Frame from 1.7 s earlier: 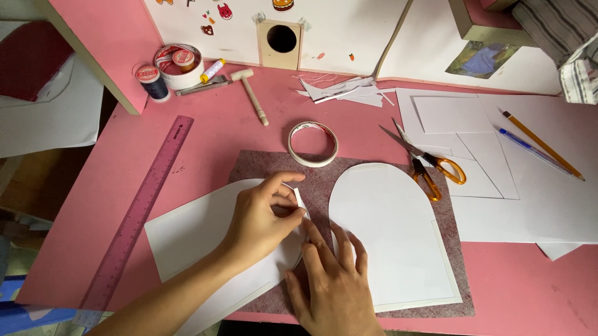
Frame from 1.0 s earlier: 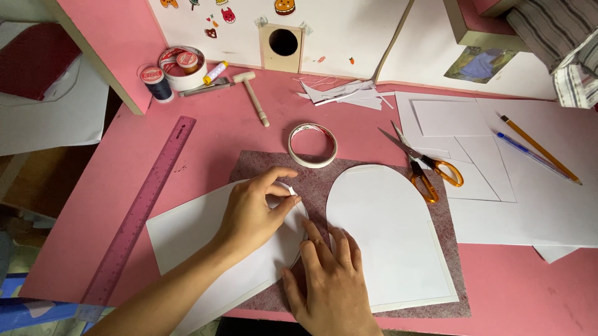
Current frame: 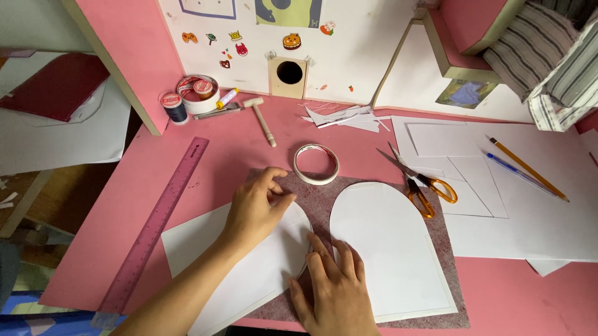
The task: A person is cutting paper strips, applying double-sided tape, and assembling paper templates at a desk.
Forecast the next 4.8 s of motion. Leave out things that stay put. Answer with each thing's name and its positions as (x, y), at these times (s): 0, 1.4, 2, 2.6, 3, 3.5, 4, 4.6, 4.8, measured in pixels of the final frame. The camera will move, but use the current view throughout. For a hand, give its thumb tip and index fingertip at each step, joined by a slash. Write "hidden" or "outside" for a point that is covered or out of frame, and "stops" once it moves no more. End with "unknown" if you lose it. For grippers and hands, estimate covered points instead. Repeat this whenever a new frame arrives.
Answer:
left hand: (293, 198)/(287, 178) (285, 217)/(290, 205) (285, 216)/(290, 207) (286, 217)/(289, 204) (290, 215)/(291, 201) (289, 214)/(292, 206) (291, 212)/(292, 201) (290, 198)/(284, 206) (281, 195)/(283, 205)
right hand: (289, 281)/(309, 266) (286, 283)/(301, 251) (286, 286)/(302, 254) (283, 283)/(301, 253) (287, 283)/(304, 255) (286, 279)/(304, 250) stops

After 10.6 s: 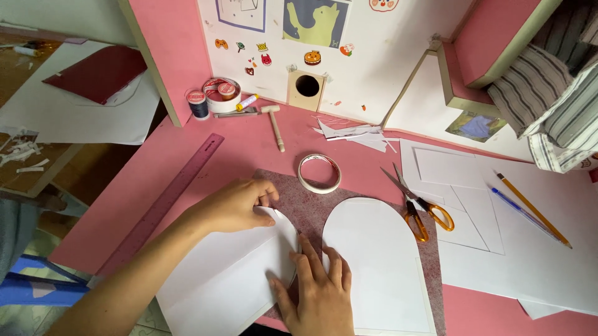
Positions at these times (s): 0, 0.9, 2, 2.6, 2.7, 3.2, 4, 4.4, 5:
roll of white double-sided tape: (320, 174) (320, 174) (320, 174) (339, 168) (349, 176) (344, 186) (349, 191) (340, 189) (357, 186)
creased white arch-shaped paper template: (229, 267) (228, 273) (274, 256) stops
left hand: (272, 223)/(274, 205) (267, 225)/(270, 213) (265, 167)/(264, 165) (328, 180)/(330, 177) (329, 179)/(336, 179) (323, 177)/(328, 179) (329, 186)/(332, 186) (317, 184)/(323, 181) (313, 195)/(340, 168)
right hand: (269, 279)/(293, 258) (271, 278)/(290, 255) (444, 206)/(451, 204) (358, 189)/(366, 165) (361, 188)/(367, 158) (368, 192)/(368, 179) (373, 179)/(371, 168) (365, 181)/(362, 169) (380, 183)/(374, 169)

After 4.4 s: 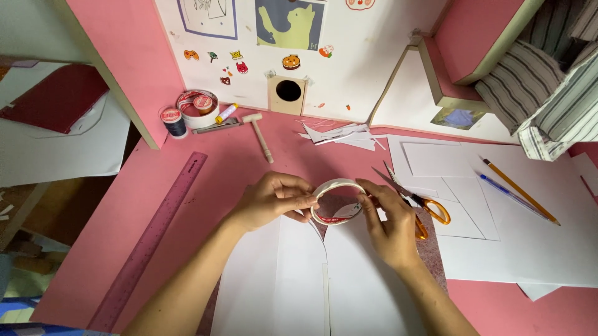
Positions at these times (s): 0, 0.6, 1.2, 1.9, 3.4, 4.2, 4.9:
roll of white double-sided tape: (337, 202) (353, 196) (354, 219) (361, 271) (361, 209) (326, 196) (316, 198)
long white strip of double-sided tape: hidden (322, 211) (336, 225) (314, 240) (357, 190) (324, 160) (327, 156)
left hand: (314, 202)/(319, 197) (312, 214)/(336, 183) (318, 217)/(319, 213) (295, 205)/(297, 214) (334, 214)/(308, 156) (326, 198)/(327, 188) (316, 207)/(321, 184)
right hand: (363, 193)/(358, 182) (377, 190)/(369, 176) (350, 246)/(351, 239) (337, 277)/(338, 285) (356, 231)/(353, 234) (369, 213)/(366, 199) (416, 223)/(407, 192)

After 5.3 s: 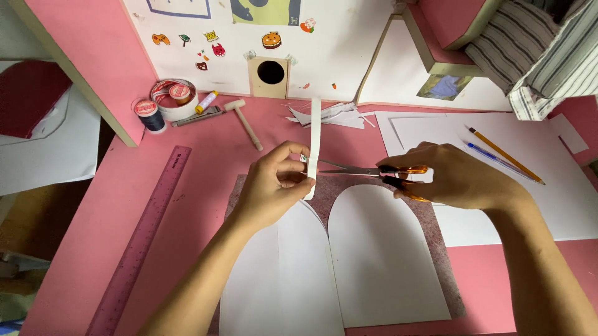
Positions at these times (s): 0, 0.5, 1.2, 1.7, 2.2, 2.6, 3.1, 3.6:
roll of white double-sided tape: (308, 177) (313, 185) (249, 149) (218, 151) stops
orange-handled scissors: (381, 172) (367, 175) (383, 140) (344, 149) (346, 157) (360, 162) (358, 183) (358, 197)
long white strip of double-sided tape: (315, 131) (328, 139) (216, 73) (269, 113) (302, 149) (278, 150) (294, 152) (310, 179)
left hand: (312, 181)/(311, 163) (317, 189)/(318, 169) (240, 133)/(226, 102) (262, 165)/(269, 135) (301, 177)/(293, 133) (268, 140)/(272, 146) (285, 164)/(290, 136) (292, 161)/(311, 168)
right hand: (399, 193)/(378, 172) (387, 188)/(359, 182) (371, 160)/(381, 139) (319, 168)/(333, 143) (332, 179)/(334, 151) (351, 184)/(349, 157) (354, 206)/(344, 182) (358, 219)/(337, 197)

